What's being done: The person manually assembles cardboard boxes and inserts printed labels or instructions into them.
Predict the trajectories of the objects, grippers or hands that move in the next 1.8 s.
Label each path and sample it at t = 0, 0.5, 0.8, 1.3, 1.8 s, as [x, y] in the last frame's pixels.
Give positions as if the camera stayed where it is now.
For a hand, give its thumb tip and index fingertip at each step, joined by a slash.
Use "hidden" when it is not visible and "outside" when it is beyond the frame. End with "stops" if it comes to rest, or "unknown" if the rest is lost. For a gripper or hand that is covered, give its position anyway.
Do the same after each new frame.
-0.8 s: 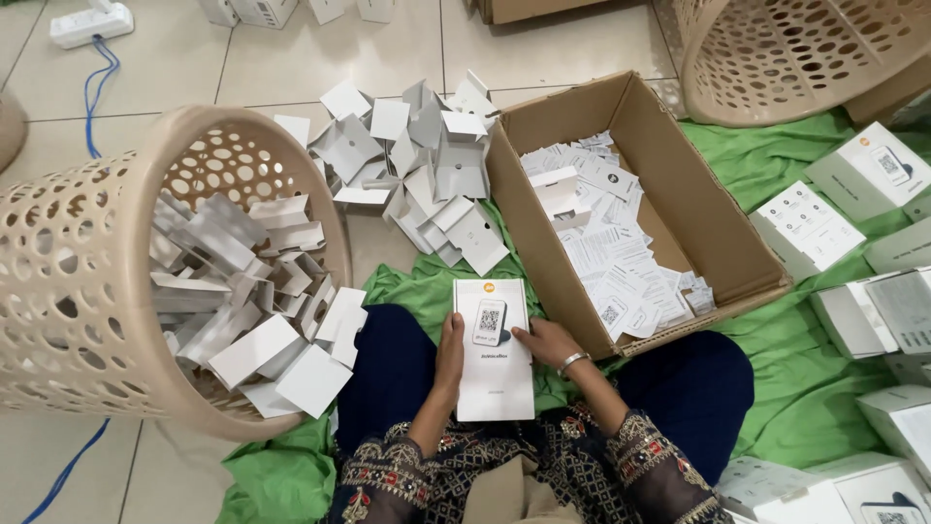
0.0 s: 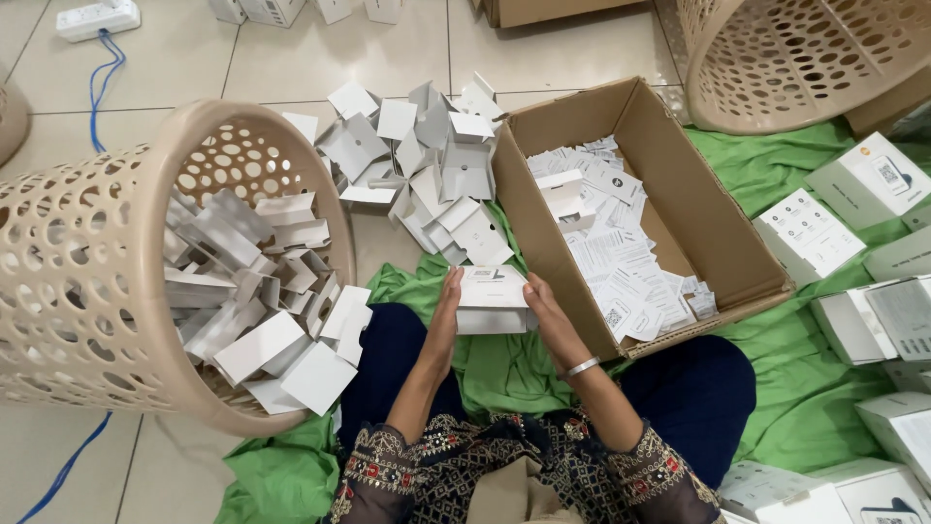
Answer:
white printed cardboard product box: [492, 298] [492, 297] [491, 297] [496, 306] [459, 162]
left hand: [453, 285]/[460, 267] [486, 312]/[470, 269] [464, 287]/[466, 264] [485, 328]/[461, 286] [463, 248]/[429, 219]
right hand: [529, 286]/[528, 274] [528, 282]/[525, 266] [521, 291]/[527, 270] [520, 289]/[514, 300] [493, 158]/[485, 165]

